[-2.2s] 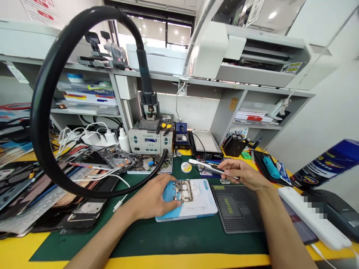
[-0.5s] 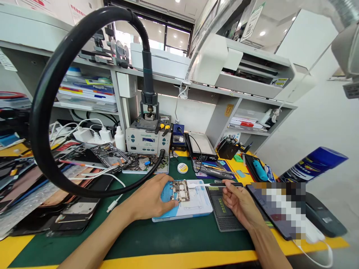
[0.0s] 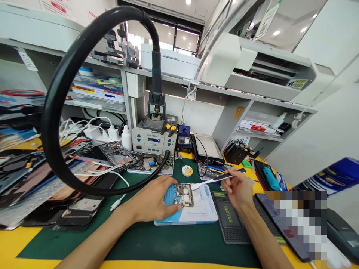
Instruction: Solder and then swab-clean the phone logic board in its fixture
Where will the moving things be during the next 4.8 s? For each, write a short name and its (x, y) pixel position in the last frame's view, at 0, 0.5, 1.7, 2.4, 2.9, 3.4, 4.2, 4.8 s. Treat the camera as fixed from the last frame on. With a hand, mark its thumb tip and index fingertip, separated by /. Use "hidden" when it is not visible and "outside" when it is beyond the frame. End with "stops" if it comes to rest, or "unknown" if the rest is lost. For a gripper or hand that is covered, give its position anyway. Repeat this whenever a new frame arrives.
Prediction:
white toothbrush with black grip: (217, 179) (216, 180) (216, 186) (214, 186) (214, 185) (214, 187) stops
right hand: (228, 167)/(229, 172) (227, 171)/(228, 176) (227, 171)/(226, 177) (227, 172)/(227, 177) (226, 172)/(227, 177) (225, 172)/(226, 178) stops

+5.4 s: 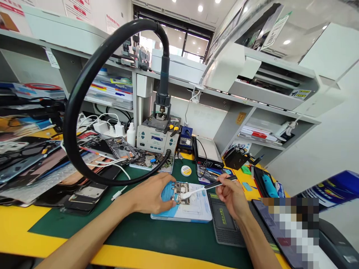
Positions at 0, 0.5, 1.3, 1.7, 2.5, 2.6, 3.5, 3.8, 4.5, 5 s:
white toothbrush with black grip: (208, 187) (207, 188) (204, 189) (204, 191) (202, 190) (201, 190) (201, 189) (200, 189) (197, 186) (199, 189)
left hand: (174, 204)/(176, 183) (174, 204)/(177, 182) (170, 203)/(177, 183) (170, 202)/(177, 183) (171, 203)/(177, 183) (170, 203)/(177, 183) (169, 204)/(177, 182) (169, 204)/(176, 182) (168, 197)/(177, 182) (168, 193)/(177, 182)
right hand: (220, 177)/(221, 181) (219, 177)/(219, 181) (215, 178)/(216, 182) (216, 179)/(216, 183) (213, 179)/(213, 184) (213, 179)/(213, 184) (212, 180)/(211, 183) (212, 183)/(209, 185) (208, 180)/(206, 182) (209, 180)/(209, 183)

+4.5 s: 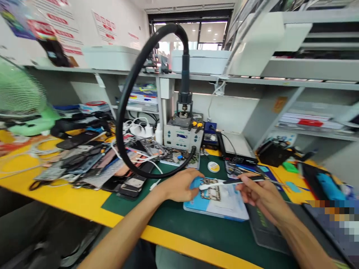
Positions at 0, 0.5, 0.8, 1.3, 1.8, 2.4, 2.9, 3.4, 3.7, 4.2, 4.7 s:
white toothbrush with black grip: (229, 182) (232, 186) (234, 184) (233, 184) (237, 179) (233, 181) (232, 178) stops
left hand: (199, 191)/(206, 178) (199, 187)/(207, 177) (199, 189)/(207, 177) (198, 189)/(206, 177) (206, 197)/(205, 174) (209, 199)/(206, 177) stops
right hand: (242, 177)/(239, 178) (243, 177)/(242, 180) (244, 177)/(241, 180) (244, 177)/(240, 180) (249, 173)/(247, 180) (246, 174)/(244, 179) (245, 173)/(241, 176) stops

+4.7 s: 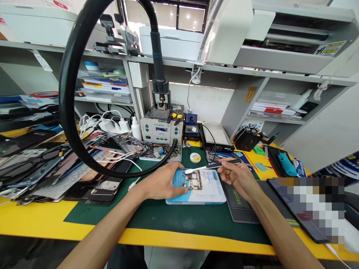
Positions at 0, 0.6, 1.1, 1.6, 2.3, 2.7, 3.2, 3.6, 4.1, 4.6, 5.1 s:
left hand: (189, 191)/(185, 169) (188, 192)/(184, 169) (188, 191)/(184, 169) (188, 190)/(184, 169) (188, 192)/(185, 159) (188, 192)/(185, 163) (188, 190)/(187, 174) stops

